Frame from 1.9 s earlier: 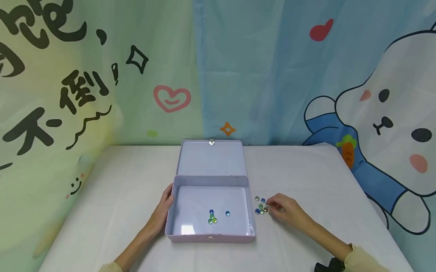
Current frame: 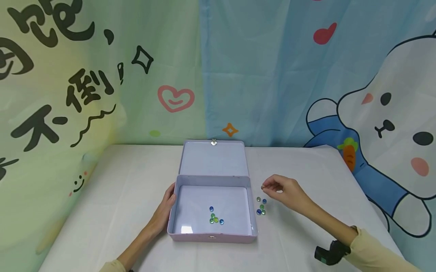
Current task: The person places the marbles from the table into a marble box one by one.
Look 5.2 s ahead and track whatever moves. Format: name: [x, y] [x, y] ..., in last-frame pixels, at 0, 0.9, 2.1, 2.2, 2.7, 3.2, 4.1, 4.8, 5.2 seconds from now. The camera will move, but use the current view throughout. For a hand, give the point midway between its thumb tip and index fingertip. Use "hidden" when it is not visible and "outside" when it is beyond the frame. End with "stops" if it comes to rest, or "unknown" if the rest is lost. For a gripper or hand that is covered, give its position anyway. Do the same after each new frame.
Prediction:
amber glass marble: [262, 187] [208, 181] [188, 205] [188, 205] [187, 205] [211, 219] stops
right hand: [267, 188] [216, 182] [193, 201] [194, 202] [193, 202] [194, 198] [272, 193] [268, 199] [269, 197]

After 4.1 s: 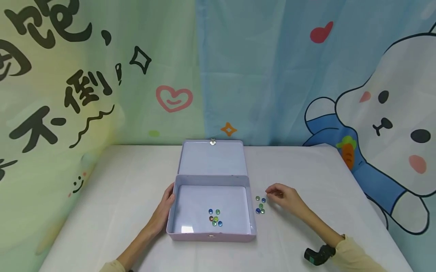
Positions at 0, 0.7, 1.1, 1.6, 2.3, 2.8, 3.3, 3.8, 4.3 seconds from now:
blue glass marble: [264, 200] [263, 198] [264, 199] [264, 199] [248, 180] [206, 182] [187, 199] [188, 209] [187, 210]
right hand: [271, 192] [267, 198] [268, 196] [268, 195] [253, 180] [212, 183] [194, 197] [194, 205] [193, 206]

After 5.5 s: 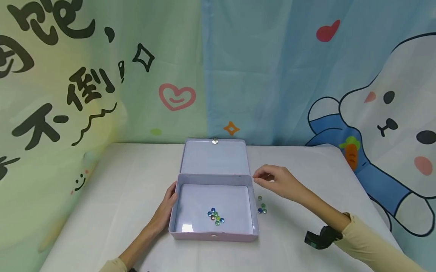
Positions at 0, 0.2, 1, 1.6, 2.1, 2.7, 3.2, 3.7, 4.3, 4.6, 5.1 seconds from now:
clear greenish glass marble: [264, 211] [264, 211] [265, 211] [265, 211] [266, 210] [268, 206] [263, 188] [213, 187] [188, 203] [186, 204] [184, 206]
right hand: [258, 180] [271, 193] [270, 210] [269, 210] [271, 209] [274, 203] [268, 186] [220, 186] [196, 201] [194, 201] [191, 202]

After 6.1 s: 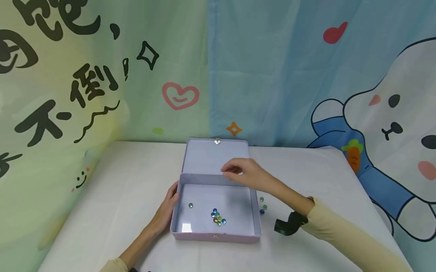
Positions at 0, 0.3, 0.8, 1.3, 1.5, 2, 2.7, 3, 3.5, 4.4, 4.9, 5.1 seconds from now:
green glass marble: [264, 207] [264, 207] [264, 207] [264, 207] [265, 207] [265, 207] [265, 207] [265, 207] [268, 187] [203, 193] [194, 205] [193, 206]
right hand: [229, 174] [269, 182] [270, 204] [269, 207] [268, 206] [268, 205] [268, 205] [268, 204] [270, 185] [206, 191] [198, 200] [197, 202]

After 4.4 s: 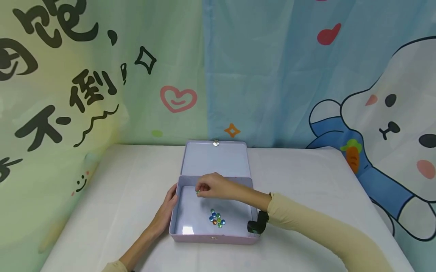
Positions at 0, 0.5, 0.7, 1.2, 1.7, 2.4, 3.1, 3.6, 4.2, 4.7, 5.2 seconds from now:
green glass marble: [198, 193] [190, 205] [189, 207] [189, 206] [227, 225] stops
dark blue glass marble: [261, 213] [261, 213] [261, 213] [261, 213] [261, 213] [261, 213] [261, 213] [260, 214] [260, 213] [262, 212] [267, 198]
right hand: [204, 193] [196, 202] [195, 204] [194, 204] [208, 187] [268, 190] [267, 209] [265, 212] [265, 212] [266, 210] [270, 197]

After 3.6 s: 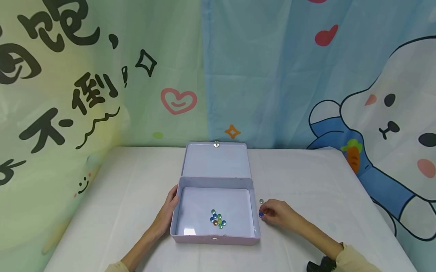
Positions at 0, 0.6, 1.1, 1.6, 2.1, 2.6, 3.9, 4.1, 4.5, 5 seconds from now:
dark blue glass marble: [261, 215] [261, 213] [262, 212] [266, 198] [241, 187] [204, 190] [189, 204] [198, 206] stops
right hand: [266, 213] [265, 212] [266, 211] [271, 197] [246, 188] [211, 191] [198, 204] [199, 200] [209, 190] [264, 187]

